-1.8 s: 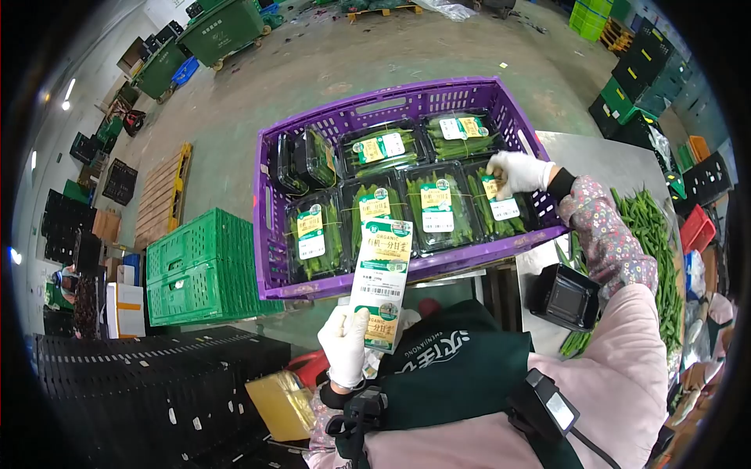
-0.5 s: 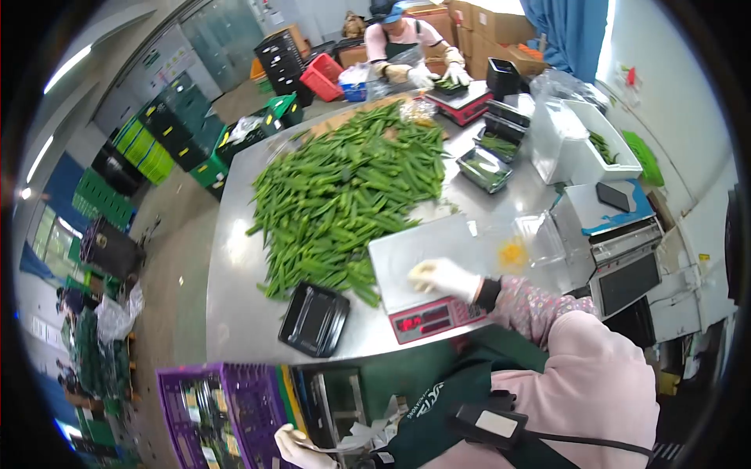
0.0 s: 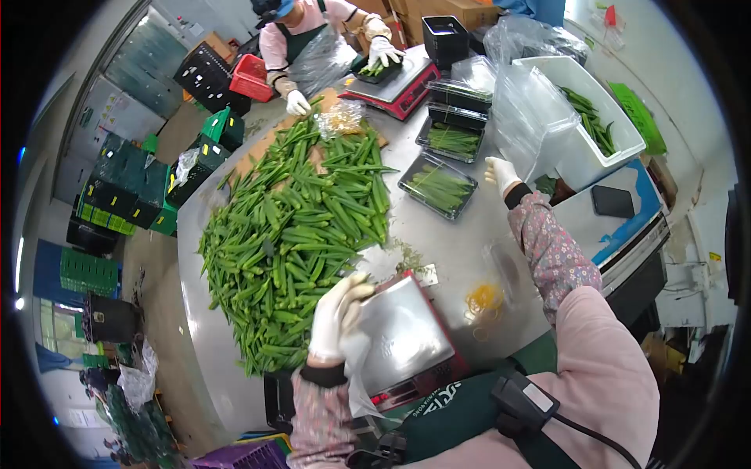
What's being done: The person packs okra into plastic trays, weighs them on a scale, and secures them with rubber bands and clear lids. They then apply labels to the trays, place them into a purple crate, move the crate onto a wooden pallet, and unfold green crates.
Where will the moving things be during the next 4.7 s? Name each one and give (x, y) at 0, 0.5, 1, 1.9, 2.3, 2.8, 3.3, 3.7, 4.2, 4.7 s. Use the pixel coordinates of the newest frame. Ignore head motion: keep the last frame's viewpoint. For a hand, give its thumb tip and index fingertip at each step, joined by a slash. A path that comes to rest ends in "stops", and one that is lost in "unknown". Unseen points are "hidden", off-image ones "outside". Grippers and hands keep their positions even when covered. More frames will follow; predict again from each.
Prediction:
strip of product labels: (357, 369) (420, 304) (427, 298) (362, 437) outside outside outside outside (329, 438) (388, 339)
lidded tray of okra: (438, 186) (438, 186) (436, 190) (309, 393) outside outside outside stops
lidded tray of okra: (460, 95) (460, 95) (457, 92) (291, 287) (218, 397) outside outside stops
lidded tray of okra: (456, 117) (456, 117) (456, 117) (456, 117) (456, 117) (456, 117) (456, 117) (456, 117) (456, 117) (442, 135)
left hand: (344, 283)/(360, 278) (433, 202)/(432, 212) (440, 204)/(436, 214) (321, 427)/(310, 414) outside outside outside outside (289, 400)/(301, 390) (371, 256)/(377, 252)
right hand: (484, 156)/(484, 161) (478, 91)/(478, 111) (476, 98)/(467, 105) (343, 323)/(333, 327) (224, 398)/(226, 402) outside outside (241, 385)/(243, 379) (477, 128)/(476, 137) (454, 172)/(452, 165)

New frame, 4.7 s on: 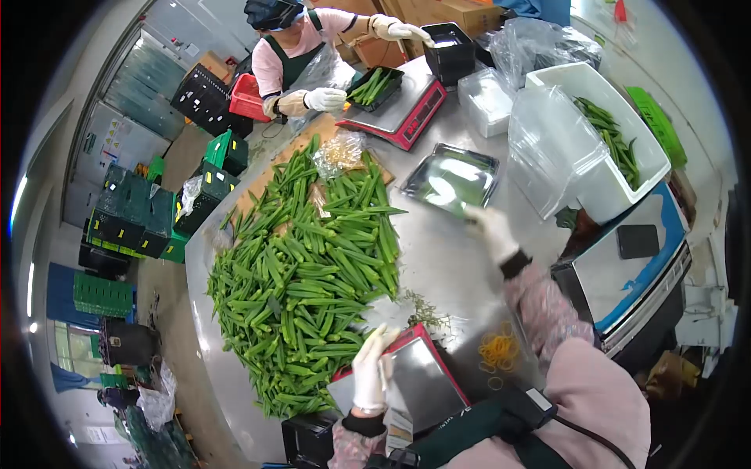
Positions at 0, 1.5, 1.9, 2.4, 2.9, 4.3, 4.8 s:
strip of product labels: (397, 420) outside outside outside outside outside outside
lidded tray of okra: (453, 178) outside outside outside outside stops
lidded tray of okra: hidden (311, 375) outside outside outside outside outside
left hand: (377, 339)/(384, 328) outside unknown
right hand: (467, 224)/(465, 215) (332, 397)/(324, 390) outside outside outside outside outside

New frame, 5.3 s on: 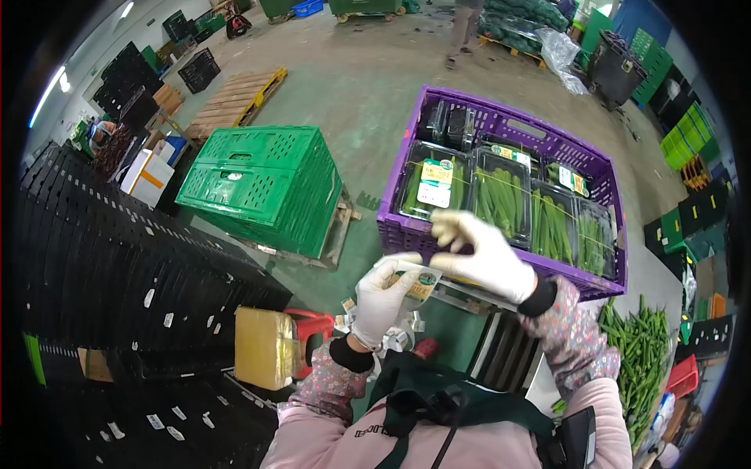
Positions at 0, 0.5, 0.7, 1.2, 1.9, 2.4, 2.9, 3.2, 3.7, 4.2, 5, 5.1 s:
strip of product labels: (419, 284) (448, 293) (458, 303) (454, 293) (494, 297) (480, 308) (514, 294) (520, 303) (520, 309) (501, 318) (438, 281) (417, 267)
green and yellow label: (419, 283) (449, 279) (512, 196) (502, 192) stops
green and yellow label: hidden hidden (464, 286) (452, 290) (492, 286) (555, 221) stops
green and yellow label: hidden hidden (440, 341) hidden hidden (482, 304) (515, 290) (521, 292) (603, 238) (594, 233) (596, 240) (596, 240)
left hand: (416, 273)/(418, 272) (445, 280)/(447, 281) (452, 301)/(451, 300) (452, 290)/(441, 251) (487, 282)/(491, 281) (487, 305)/(487, 272) (506, 281)/(510, 273) (515, 289)/(516, 290) (502, 313)/(502, 308) (503, 307)/(508, 292) (428, 265)/(429, 268) (409, 248)/(410, 258)
right hand: (436, 258)/(438, 222) (471, 259)/(473, 256) (515, 179)/(519, 178) (508, 200)/(527, 163) (519, 271)/(519, 259) (555, 223)/(565, 196) (519, 299)/(530, 259) (542, 284)/(544, 274) (602, 238)/(610, 220) (583, 244)/(594, 220) (560, 281)/(572, 257) (557, 291)/(570, 268)

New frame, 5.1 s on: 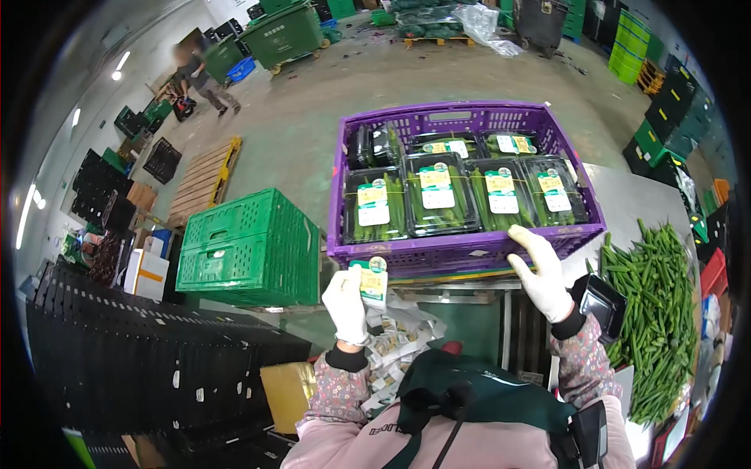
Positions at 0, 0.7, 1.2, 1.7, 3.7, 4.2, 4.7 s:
strip of product labels: (371, 285) (328, 273) hidden hidden hidden hidden hidden
lidded tray of okra: hidden hidden hidden hidden (652, 392) (604, 164) (495, 134)
left hand: (358, 271)/(362, 279) (333, 251)/(326, 258) (330, 247)/(328, 241) (546, 293)/(555, 278) (640, 376)/(648, 350) (586, 173)/(582, 151) (487, 126)/(476, 133)
right hand: (513, 259)/(517, 232) (529, 281)/(530, 263) (513, 300)/(516, 287) (539, 354)/(544, 347) (644, 425)/(643, 420) (641, 369)/(635, 359) (624, 378)/(618, 372)

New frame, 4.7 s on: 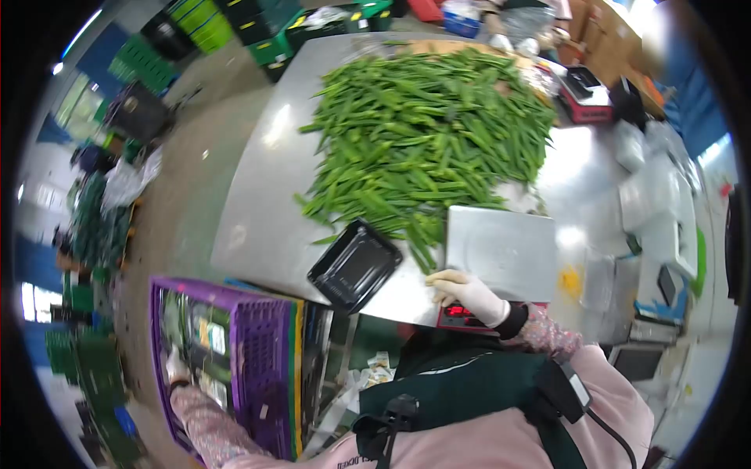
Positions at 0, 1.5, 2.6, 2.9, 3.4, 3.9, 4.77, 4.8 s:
open black plastic tray: (354, 266) (453, 239) (508, 255) stops
handful of okra pods: hidden (518, 141) (531, 162) (534, 162) (528, 164) (529, 170) (517, 196) (515, 198)
pair of okra pods: hidden hidden hidden hidden hidden (508, 174) (489, 179) (480, 179)
left hand: (170, 341)/(178, 346) (466, 270)/(464, 261) (487, 259)/(493, 245) (486, 261)/(486, 239) (530, 201)/(510, 184) (517, 197)/(516, 192) (491, 195)/(495, 193) (486, 197)/(489, 194)
right hand: (438, 283)/(429, 283) (510, 153)/(532, 128) (548, 144)/(521, 136) (556, 149)/(522, 138) (554, 153)/(514, 138) (556, 159)/(514, 145) (543, 195)/(508, 180) (540, 205)/(509, 187)

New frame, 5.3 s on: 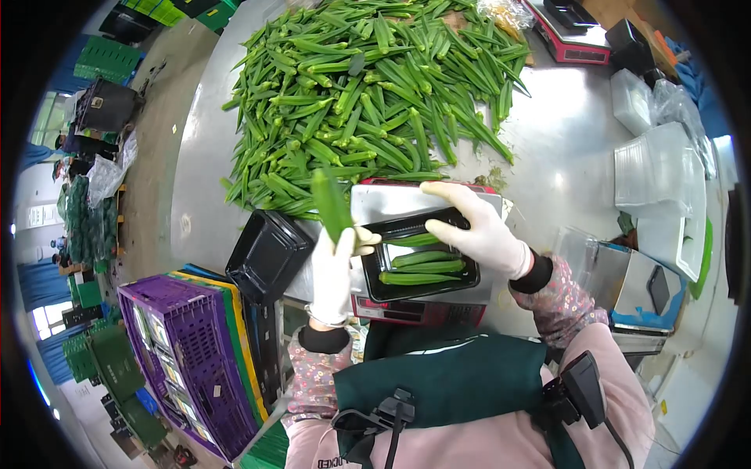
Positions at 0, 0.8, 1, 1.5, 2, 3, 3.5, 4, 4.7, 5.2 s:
pair of okra pods: (332, 204) (711, 211) (707, 224) hidden hidden hidden hidden hidden hidden hidden
handful of okra pods: hidden hidden (505, 136) (490, 126) (449, 129) (432, 136) (398, 159) (411, 156) (440, 227) (429, 229)
left hand: (350, 228)/(358, 220) (391, 243)/(396, 229) (385, 231)/(391, 219) (386, 193)/(392, 184) (438, 124)/(445, 126) (428, 128)/(433, 123) (397, 145)/(402, 142) (427, 183)/(423, 164) (420, 268)/(419, 230) (390, 260)/(393, 234)
right hand: (431, 237)/(428, 193) (701, 201)/(699, 193) (688, 177)/(680, 162) (502, 153)/(504, 146) (480, 139)/(475, 139) (468, 143)/(461, 153) (459, 143)/(456, 148) (456, 157)/(461, 150) (473, 165)/(484, 135) (451, 133)/(440, 110)

